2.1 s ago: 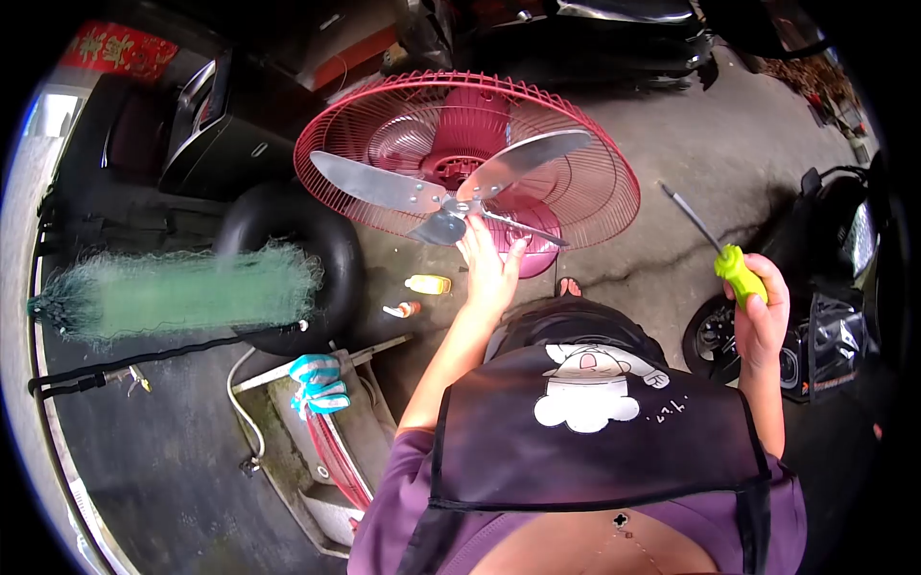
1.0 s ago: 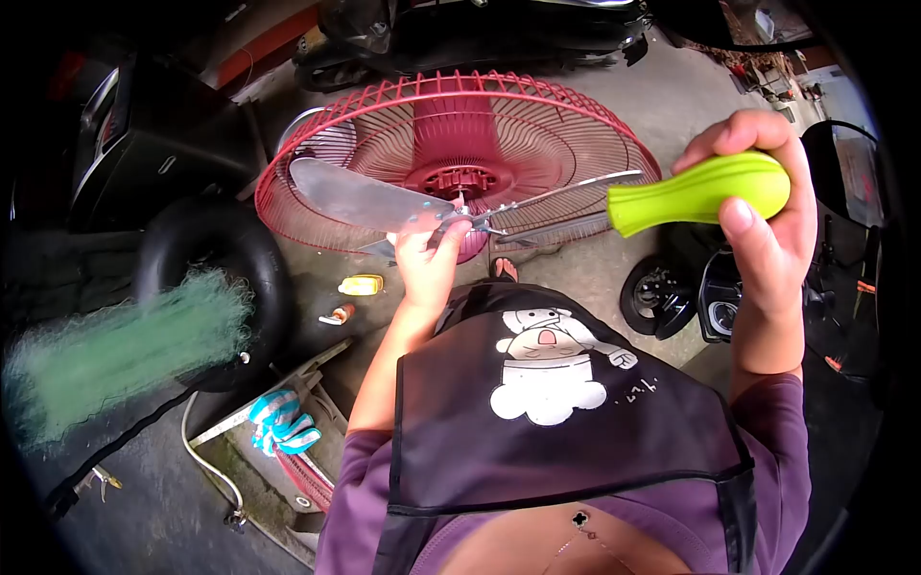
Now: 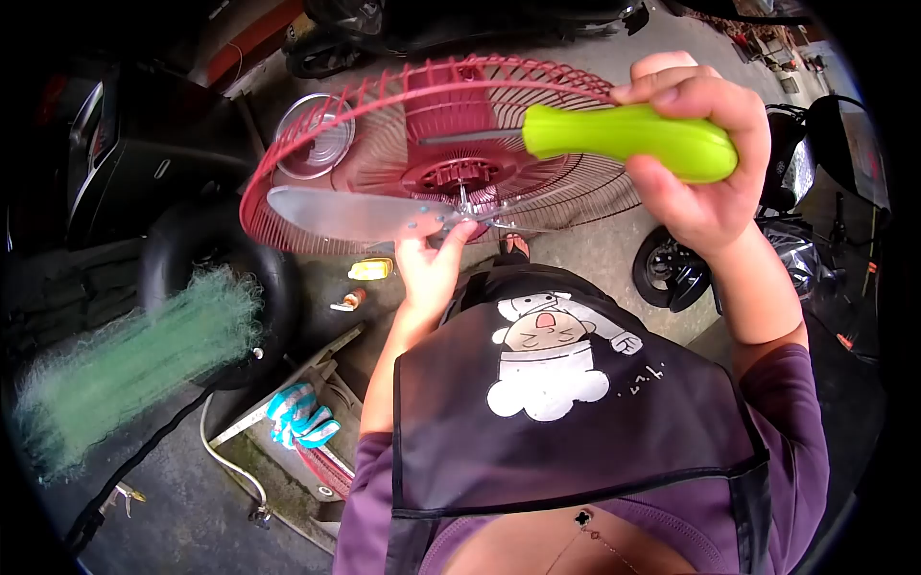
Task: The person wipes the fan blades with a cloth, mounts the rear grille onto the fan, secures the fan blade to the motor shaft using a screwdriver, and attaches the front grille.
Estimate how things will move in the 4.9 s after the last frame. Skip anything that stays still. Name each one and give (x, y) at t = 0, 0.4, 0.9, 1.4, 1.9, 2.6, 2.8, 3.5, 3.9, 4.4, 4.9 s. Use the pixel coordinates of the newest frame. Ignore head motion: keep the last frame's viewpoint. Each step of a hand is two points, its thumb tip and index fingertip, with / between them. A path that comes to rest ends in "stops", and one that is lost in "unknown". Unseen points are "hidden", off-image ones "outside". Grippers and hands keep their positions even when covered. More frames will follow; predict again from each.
screwdriver with yellow-green handle: (583, 132) (584, 124) (583, 129) (740, 316) (603, 414) (369, 484) (363, 466) (335, 564) (353, 547) (365, 482) (343, 507)
red front fan grille: (325, 467) (325, 467) (325, 467) (325, 467) (325, 467) (325, 467) (354, 475) (337, 525) (345, 533) outside (319, 547)
metal fan blade: (463, 217) (457, 196) (458, 208) (465, 223) stops
blue and white striped cloth: (301, 417) (301, 417) (301, 417) (301, 417) (301, 417) (301, 417) (301, 417) (271, 513) (303, 501) (313, 470) (313, 470)
left hand: (468, 224)/(454, 221) (460, 206)/(446, 199) (463, 219)/(449, 209) (453, 350)/(465, 335) (485, 432)/(464, 428) (418, 514)/(416, 504) (402, 517)/(396, 511) (410, 548)/(404, 544) outside outside outside
right hand: (614, 167)/(664, 92) (620, 165)/(666, 88) (620, 177)/(659, 99) (828, 339)/(812, 246) (691, 415)/(638, 359) (350, 490)/(348, 482) (332, 472)/(338, 467) (315, 573)/(311, 567) (327, 556)/(318, 543) (339, 496)/(344, 489) (307, 513)/(302, 506)

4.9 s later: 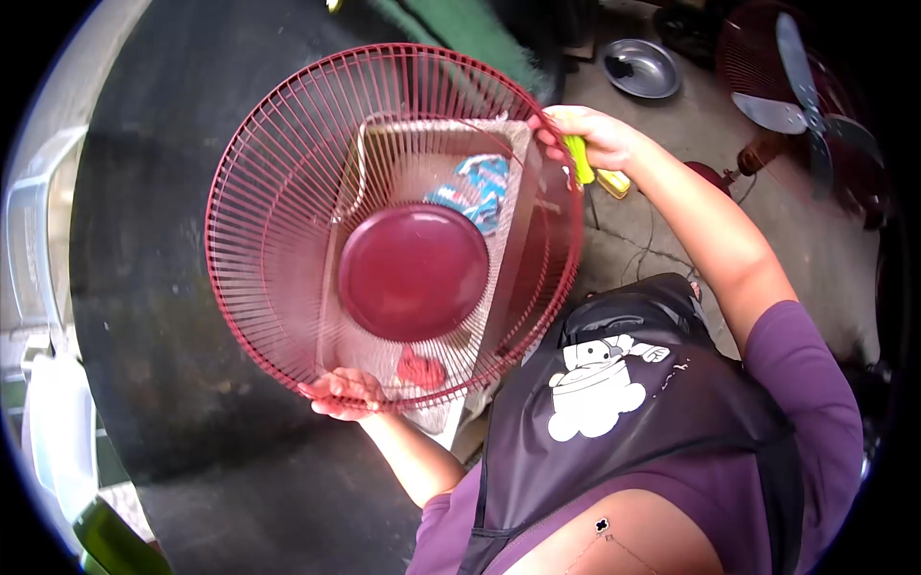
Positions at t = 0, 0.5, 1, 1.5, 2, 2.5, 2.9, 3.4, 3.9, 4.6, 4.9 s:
screwdriver with yellow-green handle: (581, 167) (786, 290) (844, 326) hidden hidden hidden (873, 375) hidden (860, 397) hidden (881, 287)
red front fan grille: (399, 237) (572, 148) (701, 142) (703, 129) (694, 132) (759, 143) (779, 150) (793, 84) (777, 73) (721, 23) (684, 33)
left hand: (316, 410)/(309, 385) (376, 192)/(391, 180) (526, 107)/(533, 123) (590, 132)/(616, 127) (609, 149)/(633, 143) (635, 124)/(657, 119) (662, 117)/(685, 116) outside outside (651, 100)/(648, 83) (575, 109)/(596, 118)
right hand: (554, 118)/(532, 126) (795, 264)/(781, 249) (861, 261)/(853, 259) unknown

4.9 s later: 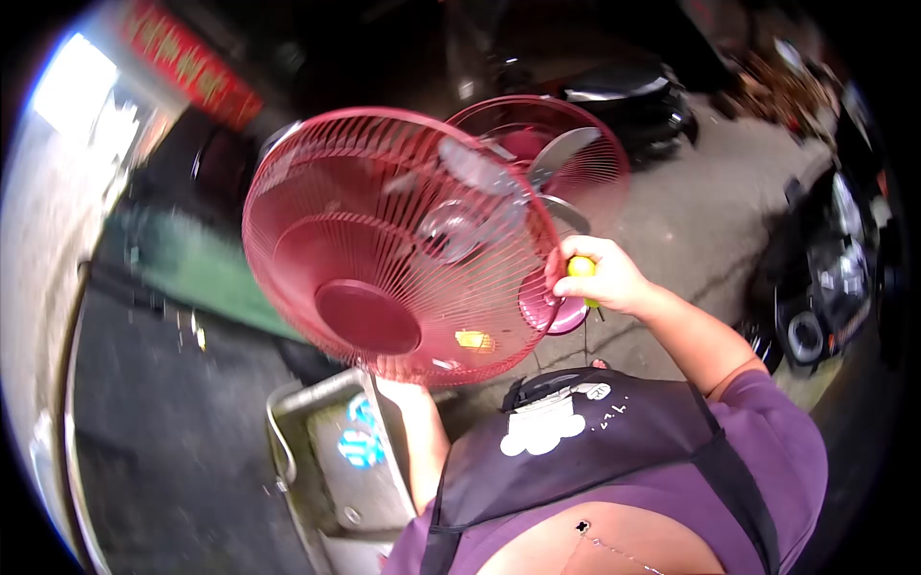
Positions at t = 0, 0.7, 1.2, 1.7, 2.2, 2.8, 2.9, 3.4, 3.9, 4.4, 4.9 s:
screwdriver with yellow-green handle: (587, 285) (454, 382) (469, 355) (481, 313) (524, 293) (701, 240) (701, 262) (687, 256) (655, 227) (619, 245) (645, 223)
red front fan grille: (396, 256) (302, 385) (348, 416) (421, 425) (440, 414) (554, 289) (569, 272) (581, 234) (537, 186) (512, 176) (542, 175)
left hand: (370, 356)/(381, 356) (355, 465)/(371, 472) (349, 475)/(350, 451) (354, 480)/(357, 467) (373, 451)/(371, 438) (426, 319)/(430, 319) (427, 307)/(438, 299) (465, 260)/(474, 255) (408, 200)/(415, 199) (397, 173)/(406, 170) (431, 177)/(436, 178)
right hand: (557, 298)/(551, 274) (441, 373)/(435, 363) (468, 388)/(458, 374) (480, 343)/(474, 334) (521, 324)/(511, 312) (669, 213)/(654, 186) (687, 227)/(659, 210) (663, 239)/(654, 223) (635, 207)/(634, 189) (611, 216)/(620, 201) (646, 191)/(648, 184)

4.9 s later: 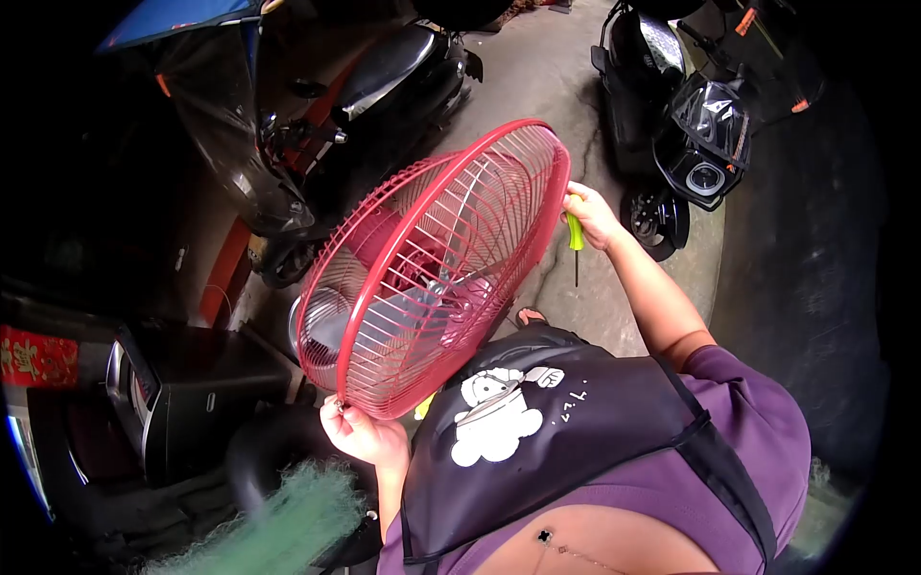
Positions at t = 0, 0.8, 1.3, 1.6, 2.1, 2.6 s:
screwdriver with yellow-green handle: (576, 234) (553, 247) (567, 233) (569, 186) (539, 155) (553, 137)
red front fan grille: (453, 280) (437, 282) (434, 281) (421, 287) (445, 296) (414, 279)
left hand: (343, 413)/(341, 397) (314, 398)/(309, 377) (302, 402)/(299, 375) (291, 406)/(292, 378) (299, 425)/(310, 396) (278, 386)/(295, 390)
right hand: (560, 198)/(549, 184) (537, 201)/(524, 198) (540, 198)/(527, 198) (532, 162)/(514, 152) (524, 197)/(521, 178) (474, 139)/(484, 140)

